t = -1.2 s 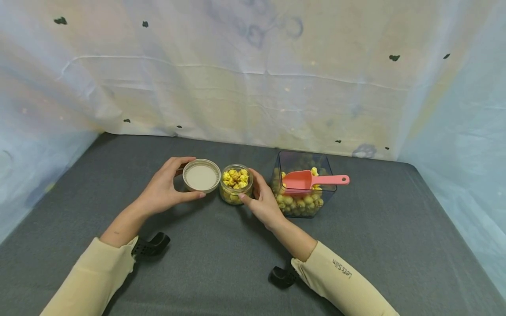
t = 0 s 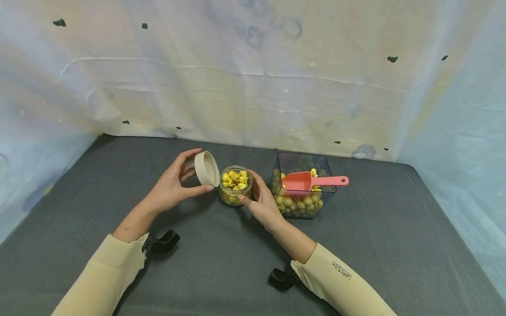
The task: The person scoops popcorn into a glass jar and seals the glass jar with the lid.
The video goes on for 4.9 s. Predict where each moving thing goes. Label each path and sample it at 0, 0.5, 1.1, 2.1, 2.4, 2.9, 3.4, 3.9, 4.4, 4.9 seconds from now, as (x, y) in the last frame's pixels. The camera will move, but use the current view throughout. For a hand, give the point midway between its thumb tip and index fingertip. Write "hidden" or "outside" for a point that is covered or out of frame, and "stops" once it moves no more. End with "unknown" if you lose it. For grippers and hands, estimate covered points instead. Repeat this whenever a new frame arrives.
round beige jar lid: (207, 169) (214, 167) (228, 168) (236, 174) stops
left hand: (203, 168) (210, 166) (225, 168) (229, 175) (230, 175) (230, 176) (230, 176) (230, 176) (223, 178) (226, 184)

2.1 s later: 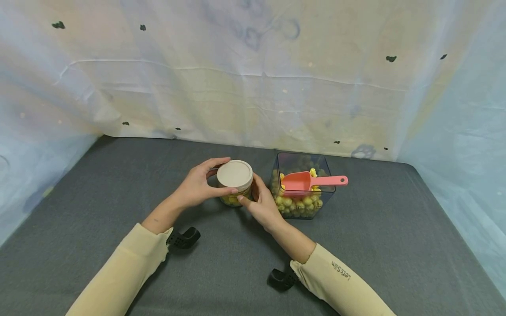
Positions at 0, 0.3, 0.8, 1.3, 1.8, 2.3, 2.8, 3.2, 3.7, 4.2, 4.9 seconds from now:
right hand: (239, 182) (239, 182) (239, 182) (240, 183) (241, 184) (243, 180) (239, 172) (236, 175) (234, 176) (242, 175) (238, 178)

